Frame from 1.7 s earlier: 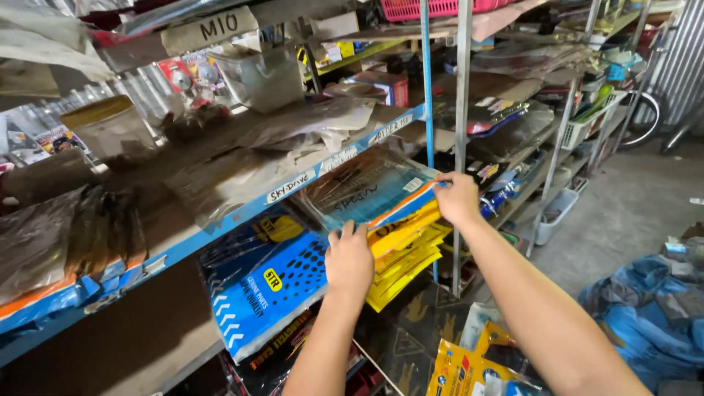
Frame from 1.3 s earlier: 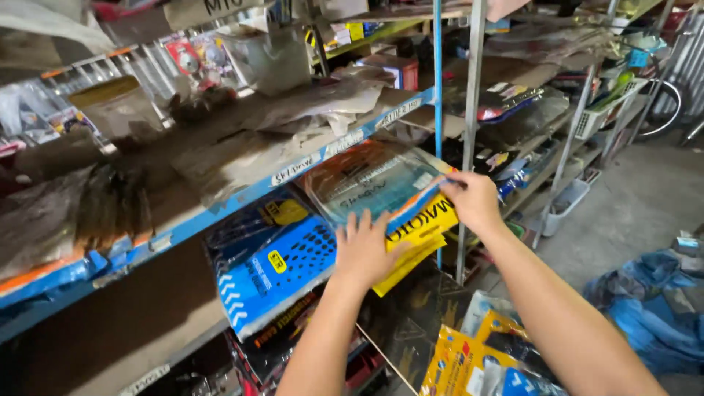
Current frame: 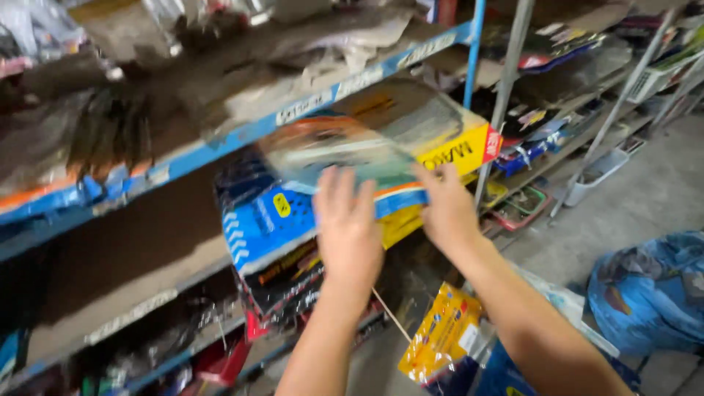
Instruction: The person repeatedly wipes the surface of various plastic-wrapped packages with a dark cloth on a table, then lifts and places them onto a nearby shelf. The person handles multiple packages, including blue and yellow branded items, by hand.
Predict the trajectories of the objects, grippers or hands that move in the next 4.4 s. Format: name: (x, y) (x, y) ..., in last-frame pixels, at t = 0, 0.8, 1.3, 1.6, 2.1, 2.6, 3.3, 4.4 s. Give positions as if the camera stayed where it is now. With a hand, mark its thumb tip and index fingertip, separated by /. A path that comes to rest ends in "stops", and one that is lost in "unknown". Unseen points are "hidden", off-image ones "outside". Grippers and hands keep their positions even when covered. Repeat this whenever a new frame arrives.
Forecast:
clear cable package with blue and orange strip: (343, 165) (263, 216) (315, 227) (397, 238) stops
blue STR cable package: (517, 374) (517, 374) (517, 374) outside outside outside (665, 383) outside
dark gray cloth: hidden hidden outside outside outside (613, 359) outside outside
left hand: (368, 201)/(374, 183) (271, 290)/(262, 256) (311, 282)/(286, 246) (582, 394)/(583, 359) (583, 359)/(575, 358) (561, 332)/(558, 332) (563, 327)/(564, 327) outside
right hand: (432, 208)/(416, 169) (331, 251)/(299, 220) (480, 328)/(478, 308) outside outside/(634, 386) (572, 367)/(571, 352) outside (644, 388)/(661, 373)

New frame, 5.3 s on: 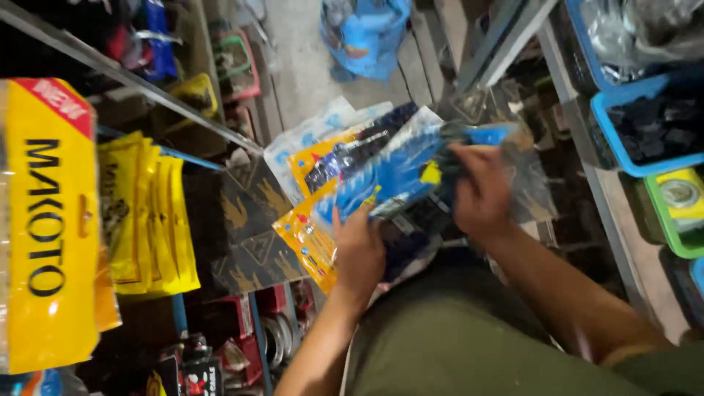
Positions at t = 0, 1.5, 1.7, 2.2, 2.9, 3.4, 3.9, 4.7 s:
blue STR cable package: (409, 176) (369, 179) (369, 189) (379, 199) (369, 203) (371, 205) (374, 224) (381, 227)
dark gray cloth: (453, 160) (364, 233) (416, 177) (472, 157) (355, 167) (334, 165) (404, 213) (340, 230)
left hand: (379, 219)/(373, 205) (344, 226)/(323, 211) (376, 238)/(353, 211) (376, 246)/(376, 230) (354, 241)/(331, 224) (356, 242)/(332, 225) (350, 246)/(326, 231) (348, 265)/(339, 262)
right hand: (461, 176)/(450, 148) (367, 264)/(366, 249) (421, 194)/(418, 187) (466, 173)/(467, 154) (362, 190)/(350, 174) (352, 182)/(331, 172) (414, 224)/(396, 217) (335, 241)/(328, 229)

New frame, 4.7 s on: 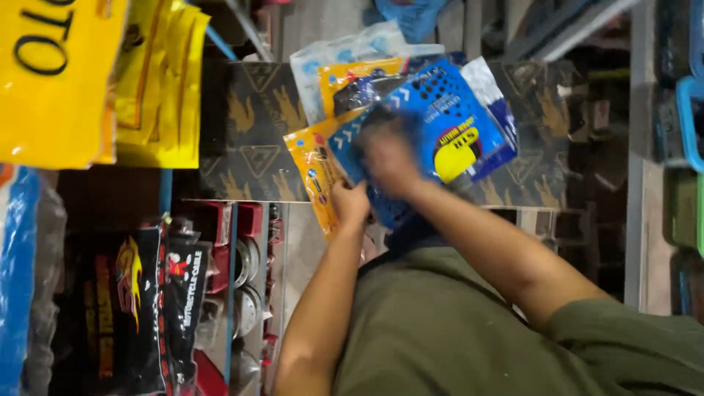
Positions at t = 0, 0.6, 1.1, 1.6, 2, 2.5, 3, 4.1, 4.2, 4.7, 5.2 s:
blue STR cable package: (418, 141) (417, 142) (414, 147) (421, 142) (426, 151) (411, 147) (425, 145) (431, 137) (432, 134) (428, 131) (426, 116)
dark gray cloth: (383, 126) (364, 142) (355, 97) (399, 164) (434, 132) (464, 118) (418, 129) (469, 75) (449, 80) (370, 97) (396, 162)
left hand: (365, 182)/(356, 179) (349, 184)/(352, 186) (353, 191)/(351, 197) (357, 181)/(354, 184) (363, 180)/(360, 184) (357, 180)/(355, 185) (375, 177)/(368, 181) (390, 165)/(380, 159) (391, 166)/(380, 160) (374, 166)/(369, 164) (371, 151)/(363, 149)
right hand: (364, 149)/(363, 132) (372, 162)/(359, 162) (369, 121)/(356, 112) (405, 193)/(395, 182) (422, 161)/(415, 150) (445, 139)/(443, 121) (415, 153)/(406, 147) (454, 99)/(451, 75) (434, 106)/(432, 86) (374, 134)/(361, 121) (389, 197)/(379, 173)

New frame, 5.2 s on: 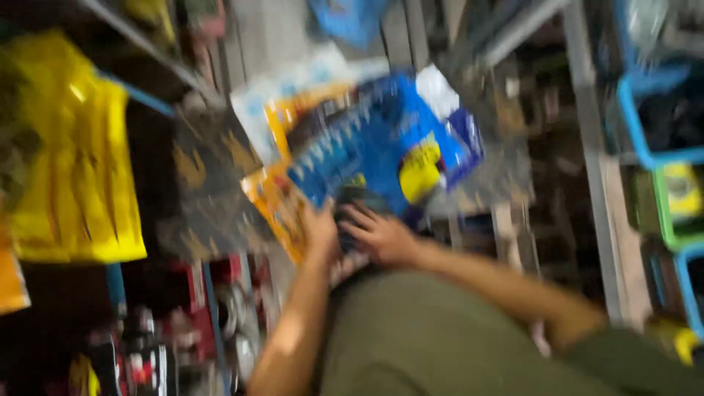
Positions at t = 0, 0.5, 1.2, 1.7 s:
blue STR cable package: (380, 154) (367, 162) (356, 144) (377, 153)
dark gray cloth: (357, 209) (469, 66) (306, 194) (406, 151)
left hand: (331, 199)/(323, 197) (375, 244)/(377, 215) (382, 215)/(378, 223) (403, 198)/(389, 171)
right hand: (357, 244)/(342, 225) (480, 85)/(477, 66) (327, 214)/(326, 214) (412, 191)/(401, 175)

